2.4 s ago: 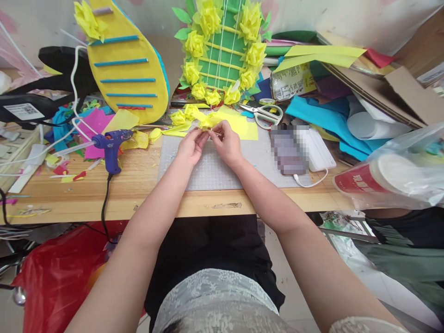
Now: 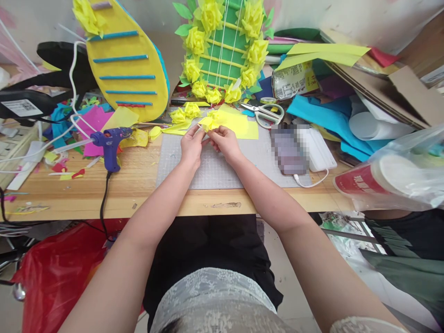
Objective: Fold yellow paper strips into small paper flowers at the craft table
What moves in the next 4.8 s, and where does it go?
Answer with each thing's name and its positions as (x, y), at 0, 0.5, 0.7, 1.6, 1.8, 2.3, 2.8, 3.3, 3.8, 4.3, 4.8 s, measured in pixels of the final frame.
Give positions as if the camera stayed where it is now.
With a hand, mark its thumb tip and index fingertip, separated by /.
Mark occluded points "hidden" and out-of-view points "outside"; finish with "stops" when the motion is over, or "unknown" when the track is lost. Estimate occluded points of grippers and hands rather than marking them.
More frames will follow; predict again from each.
left hand: (206, 127)/(206, 124) (206, 128)/(205, 123) (207, 128)/(205, 124) (199, 130)/(196, 127) (200, 130)/(196, 127) (202, 127)/(197, 130) (205, 129)/(202, 126) (199, 128)/(195, 128) (201, 127)/(196, 132) (202, 128)/(195, 128) (200, 127)/(190, 130)

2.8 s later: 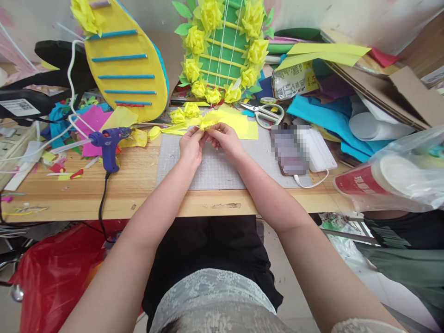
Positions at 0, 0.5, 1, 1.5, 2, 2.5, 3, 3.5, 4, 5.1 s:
yellow paper flower: (205, 122) (202, 124) (202, 124) (202, 124) (202, 124) (203, 126) (205, 130) (209, 134) (209, 134) (206, 129)
left hand: (205, 129)/(202, 126) (199, 128)/(195, 129) (201, 127)/(196, 132) (202, 128)/(194, 128) (199, 127)/(190, 130) (200, 124)/(187, 134) (202, 120)/(191, 133) (204, 132)/(202, 128) (204, 129)/(203, 127) (203, 131)/(202, 132)
right hand: (203, 128)/(211, 131) (200, 130)/(207, 132) (202, 131)/(205, 134) (204, 130)/(208, 133) (205, 130)/(208, 134) (202, 130)/(208, 133) (206, 131)/(209, 135) (211, 134)/(213, 135) (212, 131)/(212, 133) (210, 129)/(212, 130)

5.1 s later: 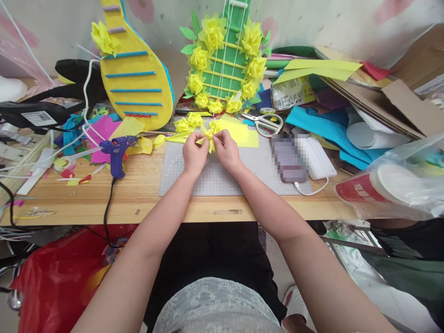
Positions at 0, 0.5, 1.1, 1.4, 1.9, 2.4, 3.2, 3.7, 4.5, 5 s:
yellow paper flower: (209, 138) (210, 141) (210, 140) (210, 140) (210, 141) (209, 143) (206, 141) (208, 139) (195, 133) (208, 138)
left hand: (206, 139)/(205, 140) (208, 139)/(208, 140) (210, 140)/(208, 139) (209, 139)/(207, 139) (208, 141)/(209, 142) (208, 139)/(207, 141) (204, 132)/(202, 137) (205, 139)/(202, 139) (193, 130)/(188, 132) (205, 138)/(201, 138)

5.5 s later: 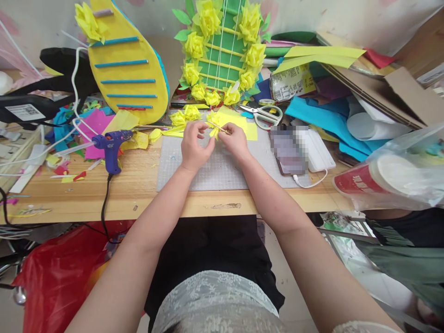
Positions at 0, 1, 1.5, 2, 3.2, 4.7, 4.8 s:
left hand: (213, 138)/(205, 126) (206, 131)/(198, 128) (206, 133)/(205, 126) stops
right hand: (220, 134)/(220, 135) (217, 132)/(220, 135) (212, 129)/(210, 133) (211, 136)/(211, 133) stops

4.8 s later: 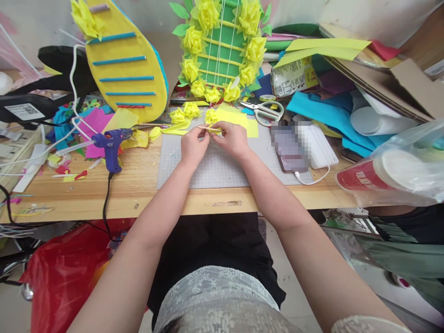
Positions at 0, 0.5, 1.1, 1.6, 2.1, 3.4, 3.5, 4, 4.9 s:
yellow paper flower: (211, 130) (211, 133) (210, 136) (212, 137) (212, 137) (211, 136) (210, 134) (211, 127) (205, 116)
thin wooden stick: (214, 130) (215, 129) (211, 130) (212, 129) (215, 125) (211, 131) (211, 131) (208, 129) (205, 126)
left hand: (206, 134)/(210, 126) (205, 136)/(210, 129) (206, 135)/(206, 133) (208, 130)/(206, 136) (208, 129)/(206, 134) (216, 133)/(207, 127) (216, 131)/(206, 129) (213, 123)/(214, 126) (205, 124)/(204, 125)
right hand: (212, 133)/(211, 129) (216, 132)/(213, 129) (217, 136)/(213, 135) (214, 135)/(216, 140) (213, 132)/(218, 137) (212, 128)/(224, 139) (212, 129)/(222, 140) (215, 121)/(218, 132) (206, 129)/(208, 134)

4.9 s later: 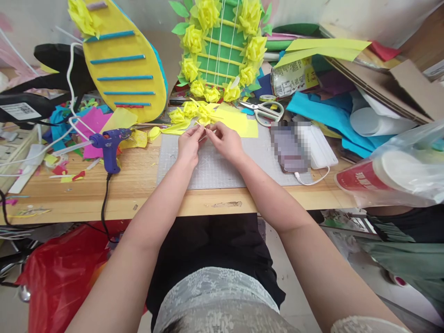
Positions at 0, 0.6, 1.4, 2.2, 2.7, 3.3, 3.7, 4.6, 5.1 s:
thin wooden stick: (204, 127) (208, 128) (209, 141) (209, 144) (210, 145) (209, 144) (210, 144) stops
right hand: (205, 130)/(208, 135) (207, 122)/(212, 136) (204, 132)/(210, 122) (202, 138)/(215, 128) (202, 136)/(216, 130) (202, 137)/(215, 128) (203, 131)/(216, 122) (206, 129)/(220, 120) (202, 133)/(216, 123)

